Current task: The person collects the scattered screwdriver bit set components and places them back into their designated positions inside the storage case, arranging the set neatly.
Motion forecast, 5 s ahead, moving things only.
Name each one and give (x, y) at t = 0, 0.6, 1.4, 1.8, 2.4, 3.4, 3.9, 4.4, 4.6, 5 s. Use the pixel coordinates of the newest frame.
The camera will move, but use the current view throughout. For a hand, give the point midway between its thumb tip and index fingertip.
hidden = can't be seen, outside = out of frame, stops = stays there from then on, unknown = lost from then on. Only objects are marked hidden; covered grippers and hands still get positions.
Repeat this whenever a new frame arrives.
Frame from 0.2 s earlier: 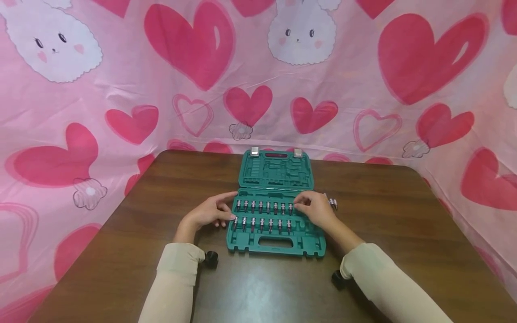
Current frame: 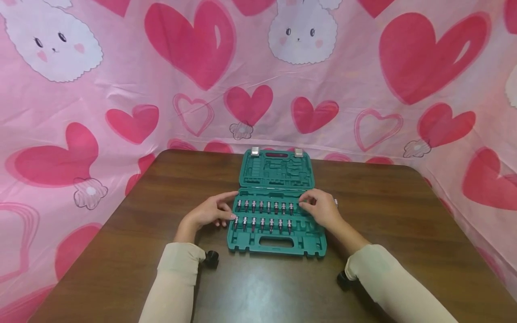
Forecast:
silver socket bit: hidden hidden (336, 203) (336, 203) (340, 205) (325, 200) (315, 201) (306, 204) stops
right hand: (300, 204) (321, 202) (336, 201) (337, 202) (341, 205) (325, 199) (316, 201) (305, 204) stops

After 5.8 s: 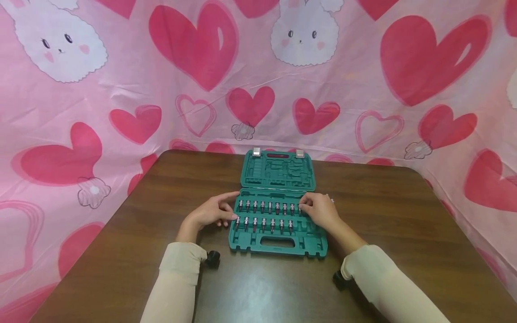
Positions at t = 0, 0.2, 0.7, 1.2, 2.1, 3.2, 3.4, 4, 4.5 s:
right hand: (300, 207) (301, 206) (301, 205) (310, 201) (328, 197) (334, 200) (334, 201) (335, 203) (337, 207)

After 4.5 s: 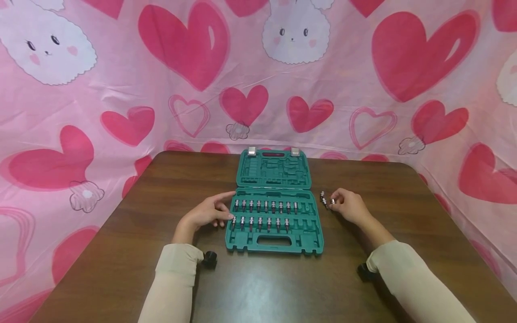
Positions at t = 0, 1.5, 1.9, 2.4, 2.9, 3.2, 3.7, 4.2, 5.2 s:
silver socket bit: (333, 203) (308, 206) (302, 210) (297, 217) (296, 222) stops
right hand: (333, 204) (307, 208) (301, 212) (298, 219) (296, 221) (296, 222) (296, 222) (297, 221) (314, 205)

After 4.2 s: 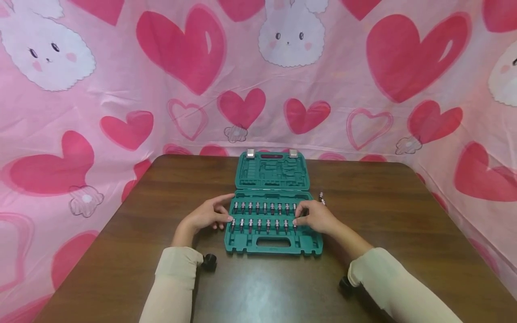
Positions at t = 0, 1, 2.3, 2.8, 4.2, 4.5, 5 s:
silver socket bit: hidden hidden (323, 202) (327, 203) (308, 202) (305, 204) (302, 206)
right hand: (296, 221) (312, 205) (324, 203) (327, 204) (308, 203) (306, 206) (302, 207)

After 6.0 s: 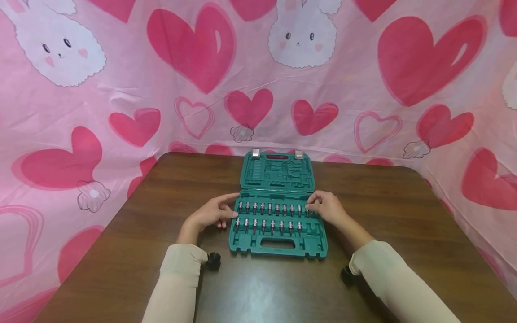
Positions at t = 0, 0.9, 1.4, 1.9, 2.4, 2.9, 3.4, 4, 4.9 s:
silver socket bit: hidden hidden hidden (326, 196) (325, 198) (327, 199) (325, 199) (319, 200) (313, 209)
right hand: (308, 207) (315, 202) (325, 199) (325, 195) (325, 199) (326, 202) (326, 201) (320, 202) (313, 212)

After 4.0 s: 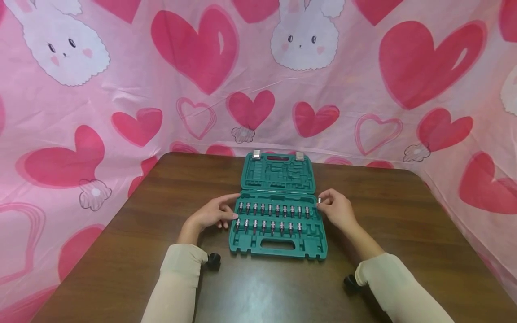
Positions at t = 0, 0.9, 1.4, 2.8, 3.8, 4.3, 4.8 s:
silver socket bit: (319, 201) (313, 210) (310, 217) (308, 228) stops
left hand: (238, 206) (238, 206) (238, 206) (238, 206) (238, 205) (235, 201) (232, 191)
right hand: (320, 203) (313, 213) (309, 220) (308, 226) (307, 224) (315, 206) (313, 190)

